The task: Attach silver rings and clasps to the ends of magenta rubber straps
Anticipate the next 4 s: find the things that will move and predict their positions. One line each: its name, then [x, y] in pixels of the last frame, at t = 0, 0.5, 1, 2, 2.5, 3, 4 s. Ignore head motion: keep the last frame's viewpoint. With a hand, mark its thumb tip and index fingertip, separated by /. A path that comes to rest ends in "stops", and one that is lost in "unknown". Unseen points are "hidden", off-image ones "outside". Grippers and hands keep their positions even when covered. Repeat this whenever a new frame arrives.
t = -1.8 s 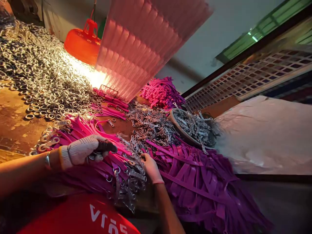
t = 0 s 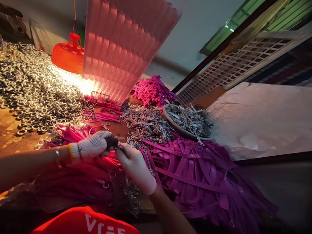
silver chain clasp: [117, 146] [146, 144] [133, 140] [138, 155] [132, 148] hidden hidden
magenta rubber strap: hidden hidden [111, 132] [106, 149] [106, 148] hidden hidden
silver chain clasp: hidden hidden hidden hidden hidden [119, 158] [111, 152]
right hand: [118, 150]/[116, 155] [150, 142]/[145, 141] [134, 141]/[130, 138] [109, 154]/[110, 142] [106, 156]/[108, 152] [117, 178]/[118, 167] [112, 159]/[108, 149]

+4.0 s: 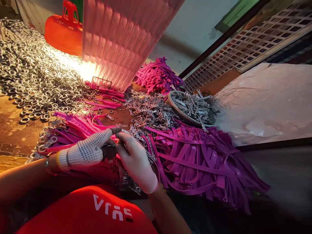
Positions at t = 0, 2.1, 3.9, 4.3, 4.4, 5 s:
handful of silver rings: hidden hidden hidden [89, 128] [97, 134] [94, 157]
silver chain clasp: [116, 138] [117, 139] [126, 142] [126, 147] stops
magenta rubber strap: hidden hidden [98, 133] [114, 150] stops
left hand: [114, 154]/[122, 141] [127, 104]/[124, 105] unknown
right hand: [118, 144]/[113, 135] [120, 140]/[112, 133] [120, 152]/[124, 148] [152, 137]/[150, 137] [150, 137]/[149, 137] [153, 135]/[148, 131]

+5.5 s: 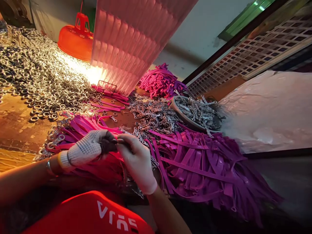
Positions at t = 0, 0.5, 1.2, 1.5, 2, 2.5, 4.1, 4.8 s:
handful of silver rings: [98, 157] [95, 158] hidden hidden hidden hidden [98, 113] [104, 140]
silver chain clasp: [118, 141] [117, 149] [129, 133] [123, 139] [127, 130] [121, 127] [139, 164] [139, 164]
magenta rubber strap: [106, 109] [106, 109] [106, 109] [104, 113] [101, 119] [111, 134] [116, 145] [116, 145]
left hand: [115, 146]/[114, 146] [113, 149]/[109, 156] [127, 129]/[128, 128] unknown
right hand: [118, 145]/[114, 139] [119, 148]/[112, 146] [130, 132]/[127, 136] [130, 137]/[126, 135] [133, 130]/[129, 125] [119, 134]/[115, 128] [149, 144]/[147, 142] [160, 144]/[157, 144]

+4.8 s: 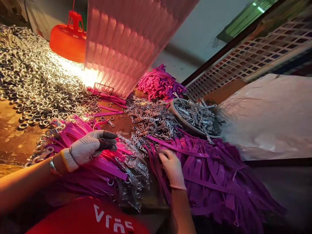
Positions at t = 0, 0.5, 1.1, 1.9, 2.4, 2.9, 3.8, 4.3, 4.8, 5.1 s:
handful of silver rings: [97, 153] [102, 155] hidden hidden hidden hidden hidden hidden [84, 132] [101, 150]
silver chain clasp: [159, 150] [117, 141] [120, 151] [140, 138] [137, 137] [121, 136] [126, 139] [112, 150] hidden hidden
magenta rubber strap: [109, 109] [109, 109] [109, 109] [109, 109] [122, 109] [122, 116] [117, 149] [111, 149] [112, 168] [112, 168]
left hand: [116, 145]/[116, 138] [106, 151]/[113, 142] [115, 159]/[116, 158] [133, 135]/[133, 129] [117, 112]/[119, 112] unknown
right hand: [158, 153]/[154, 151] [119, 151]/[115, 144] [122, 154]/[117, 157] [128, 141]/[126, 147] [138, 140]/[134, 134] [122, 138]/[117, 131] [113, 152]/[115, 140] [109, 153]/[115, 151] [153, 149]/[152, 147] [151, 152]/[150, 149]

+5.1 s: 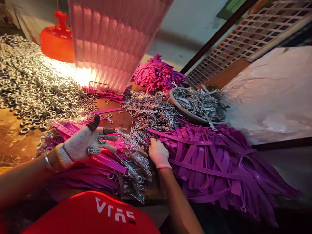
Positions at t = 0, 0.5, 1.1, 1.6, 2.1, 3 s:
handful of silver rings: [97, 146] [91, 157] hidden hidden hidden hidden
silver chain clasp: hidden [130, 140] [120, 145] [129, 135] [119, 148] [105, 146]
magenta rubber strap: [107, 111] [107, 111] [107, 111] hidden hidden [94, 130]
left hand: [104, 118]/[117, 133] [102, 141]/[111, 134] [117, 153]/[119, 147] [127, 114]/[131, 117] unknown
right hand: [152, 145]/[151, 143] [135, 143]/[132, 138] [115, 155]/[116, 157] [128, 138]/[124, 138] [119, 149]/[117, 145] [107, 148]/[105, 140]

